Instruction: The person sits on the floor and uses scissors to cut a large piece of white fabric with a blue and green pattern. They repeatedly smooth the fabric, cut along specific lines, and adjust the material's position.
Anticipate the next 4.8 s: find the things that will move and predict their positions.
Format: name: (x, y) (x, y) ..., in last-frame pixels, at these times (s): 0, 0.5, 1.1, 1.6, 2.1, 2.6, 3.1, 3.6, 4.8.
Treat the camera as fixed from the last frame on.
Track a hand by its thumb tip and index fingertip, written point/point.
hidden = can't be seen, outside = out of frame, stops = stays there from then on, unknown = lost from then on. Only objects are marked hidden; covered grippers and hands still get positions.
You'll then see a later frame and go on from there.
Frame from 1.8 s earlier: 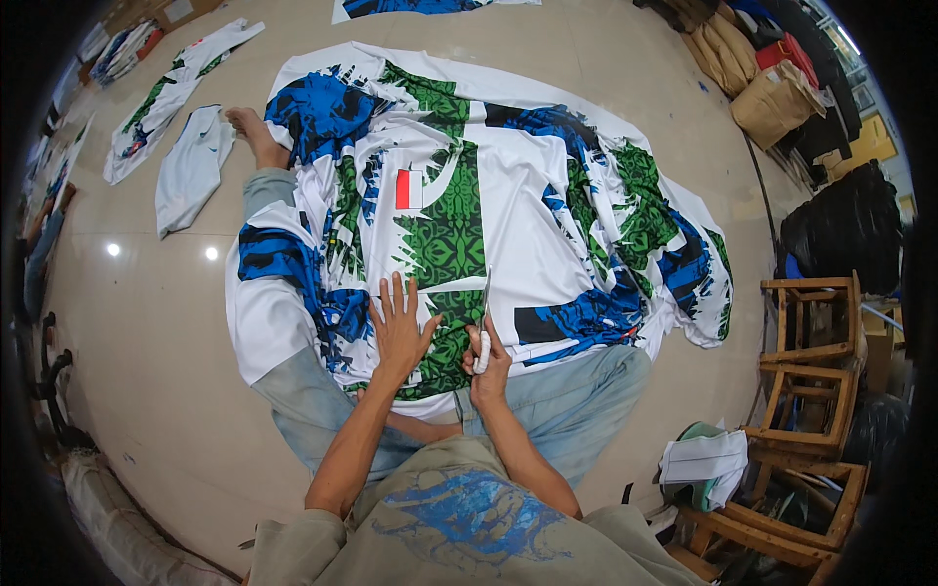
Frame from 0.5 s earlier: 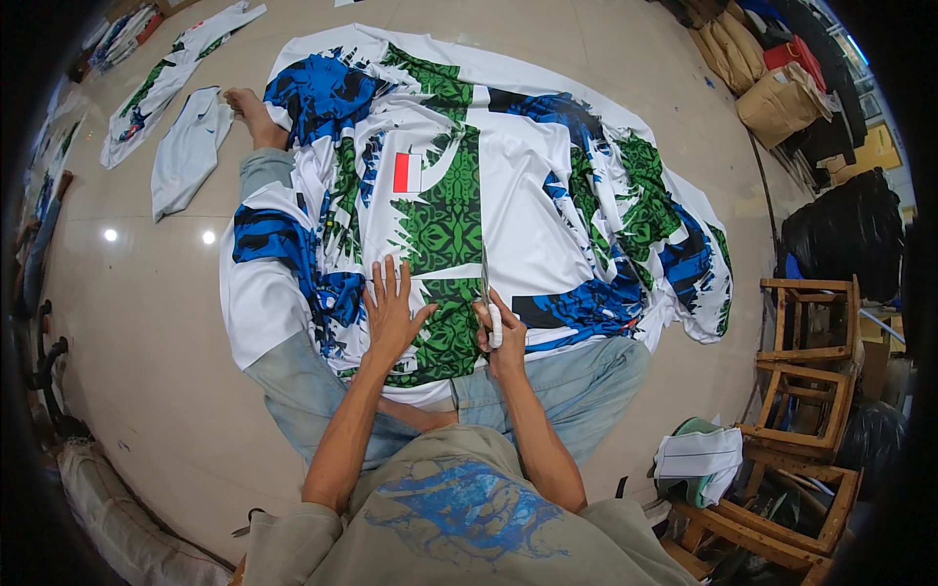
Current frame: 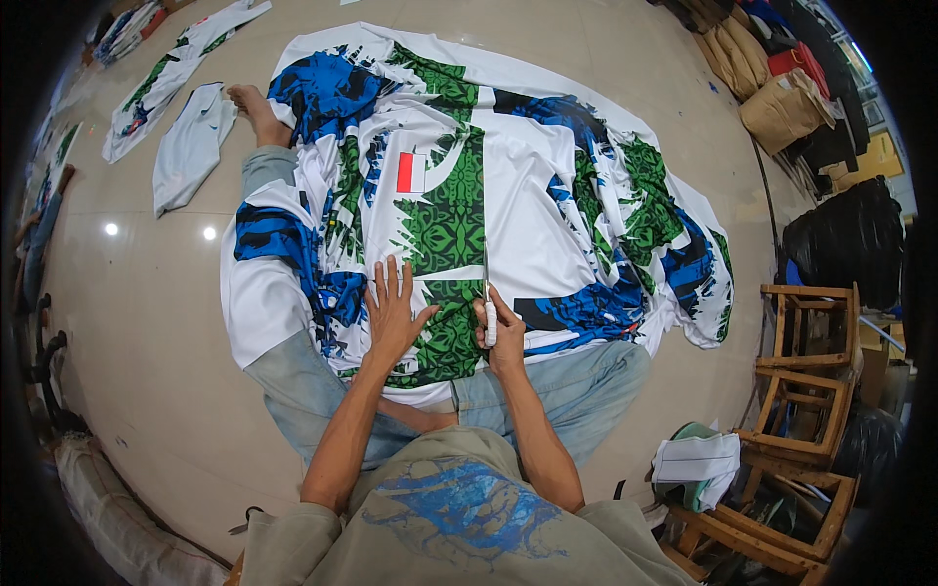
white-handled scissors: (488, 300) (487, 285) (489, 274) (489, 263) (489, 254) (490, 244) (490, 233) (490, 223) (491, 190)
right hand: (481, 308)/(491, 284) (475, 293)/(488, 273) (476, 282)/(487, 262) (481, 272)/(489, 249) (478, 261)/(486, 242) (478, 251)/(487, 233) (478, 239)/(488, 221) (481, 230)/(488, 211) (478, 194)/(488, 183)

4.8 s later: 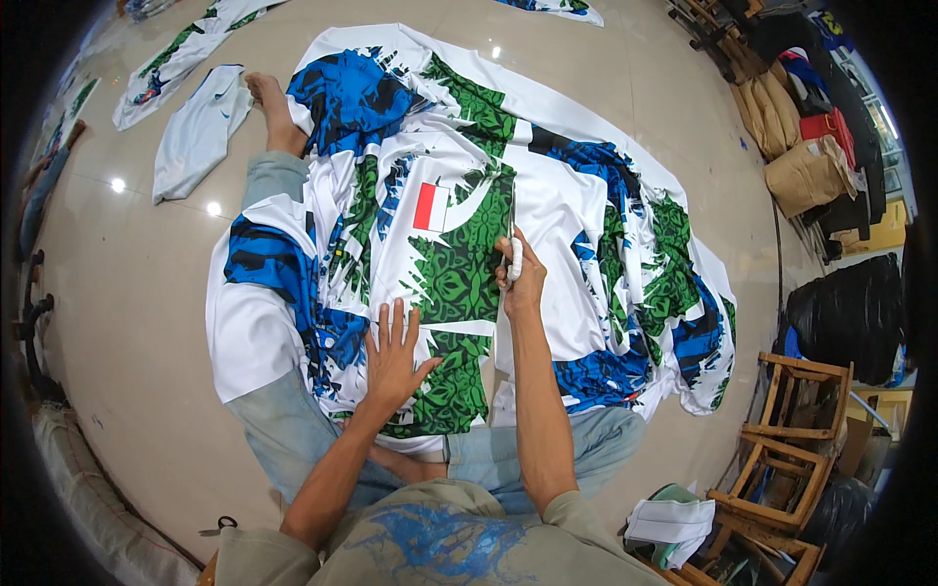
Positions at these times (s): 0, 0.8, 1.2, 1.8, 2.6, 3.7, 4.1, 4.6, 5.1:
white-handled scissors: (514, 239) (549, 270) (530, 386) (598, 332) (606, 168) (493, 355) (491, 349) (495, 341) (494, 334)
right hand: (501, 243)/(512, 229) (533, 288)/(556, 263) (530, 418)/(547, 389) (574, 355)/(602, 338) (596, 189)/(615, 175) (486, 370)/(494, 346) (480, 361)/(492, 337) (486, 352)/(495, 330) (481, 343)/(493, 321)

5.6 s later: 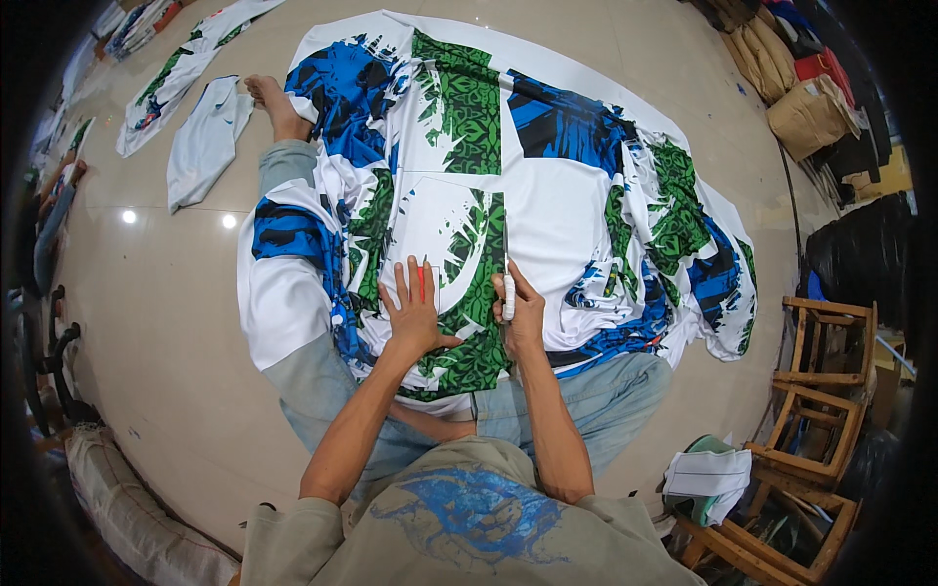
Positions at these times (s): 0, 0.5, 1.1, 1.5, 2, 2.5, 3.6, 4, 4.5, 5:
white-handled scissors: (507, 272) (510, 258) (512, 244) (531, 228) (526, 227) (517, 221) (508, 209) (509, 198) (510, 188) (510, 176)
right hand: (495, 280)/(506, 261) (497, 263)/(507, 244) (500, 249)/(510, 231) (529, 235)/(526, 217) (519, 234)/(520, 216) (509, 227)/(513, 211) (496, 214)/(504, 199) (496, 204)/(504, 189) (499, 192)/(507, 178) (499, 179)/(505, 168)

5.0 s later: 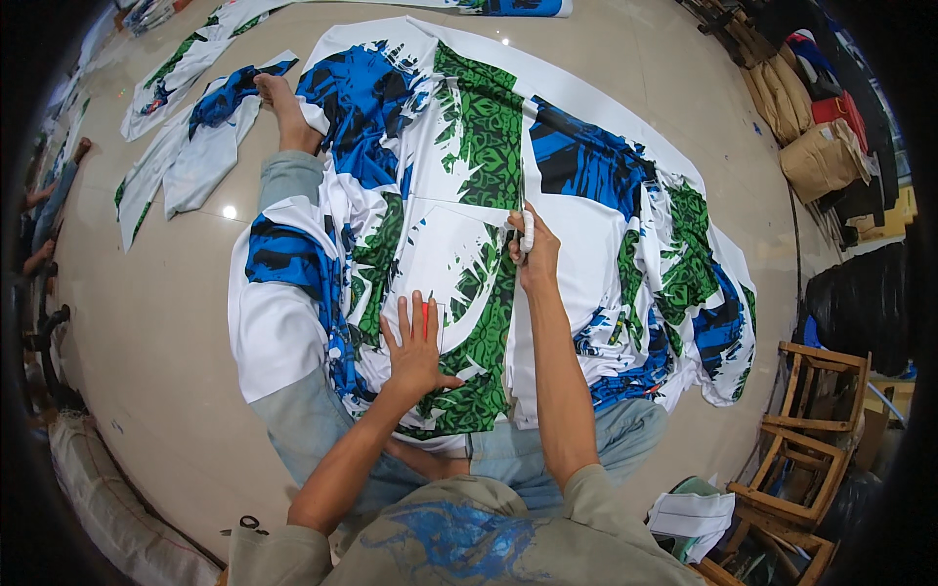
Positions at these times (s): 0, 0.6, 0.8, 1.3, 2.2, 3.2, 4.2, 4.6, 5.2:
white-handled scissors: (525, 212) (525, 200) (524, 192) (523, 179) (528, 157) (581, 333) (647, 181) (582, 278) (513, 359)
large white fabric with blue and green print: (503, 234) (503, 233) hidden hidden (501, 225) (531, 246) (510, 238) (517, 243) (510, 274)
right hand: (513, 215)/(520, 202) (522, 208)/(521, 190) (521, 199)/(523, 183) (519, 187)/(520, 172) (518, 158)/(523, 149) (565, 364)/(589, 336) (633, 193)/(655, 186) (574, 301)/(601, 278) (509, 372)/(517, 343)

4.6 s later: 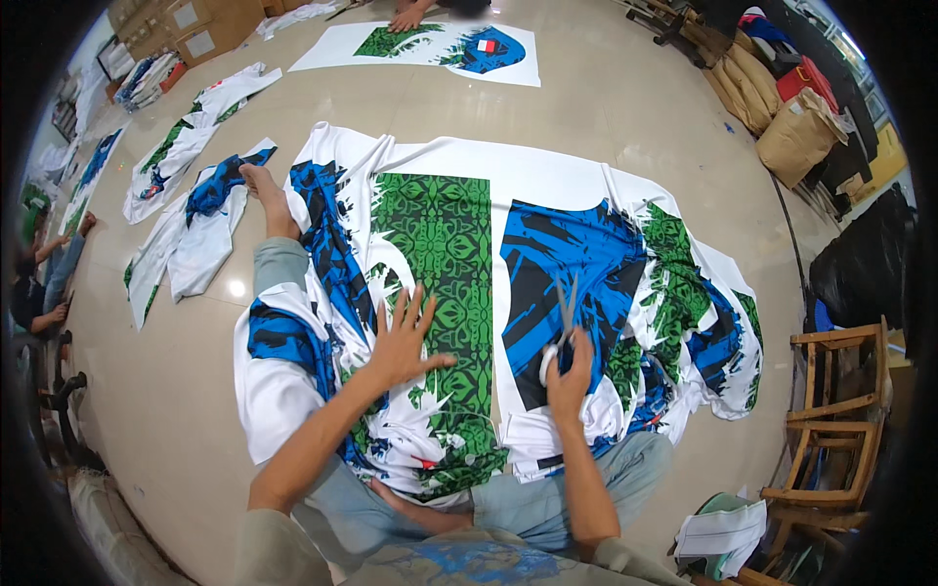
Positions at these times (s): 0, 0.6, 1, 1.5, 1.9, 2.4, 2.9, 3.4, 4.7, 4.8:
white-handled scissors: (564, 328) (504, 415) (496, 375) (492, 374) (495, 363) (493, 354) (494, 340) (494, 322) (495, 276) (495, 273)
large white fabric with blue and green print: (495, 305) (493, 335) (494, 326) hidden hidden hidden hidden hidden hidden hidden
left hand: (449, 355)/(425, 292) (456, 410)/(423, 355) (453, 419)/(423, 358) unknown
right hand: (559, 351)/(583, 325) (500, 427)/(507, 399) (491, 390)/(496, 366) (482, 382)/(492, 360) (481, 374)/(493, 353) (480, 361)/(492, 343) (480, 346)/(490, 328) (481, 328)/(492, 311) (482, 280)/(493, 268) (484, 278)/(493, 266)

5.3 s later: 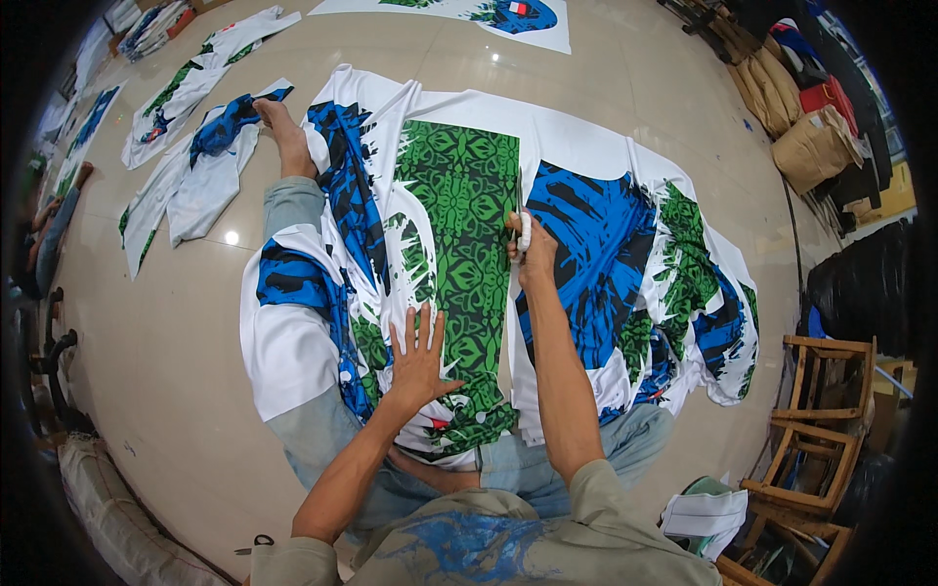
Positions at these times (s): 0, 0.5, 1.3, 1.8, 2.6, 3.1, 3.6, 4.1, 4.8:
white-handled scissors: (522, 212) (525, 197) (524, 174) (530, 154) (529, 123) (531, 27) (579, 321) (626, 384) (589, 350)
large white fabric with blue and green print: hidden hidden (502, 266) (501, 260) (500, 250) (565, 261) (635, 272) stops
white fabric section with green ornate panel: hidden hidden hidden hidden hidden (386, 259) (386, 274) (404, 322) hidden
right hand: (511, 217)/(519, 207) (516, 200)/(520, 192) (514, 175)/(519, 170) (517, 157)/(521, 152) (522, 124)/(519, 126) (525, 26)/(517, 20) (597, 334)/(580, 318) (626, 398)/(627, 374) (587, 377)/(596, 360)

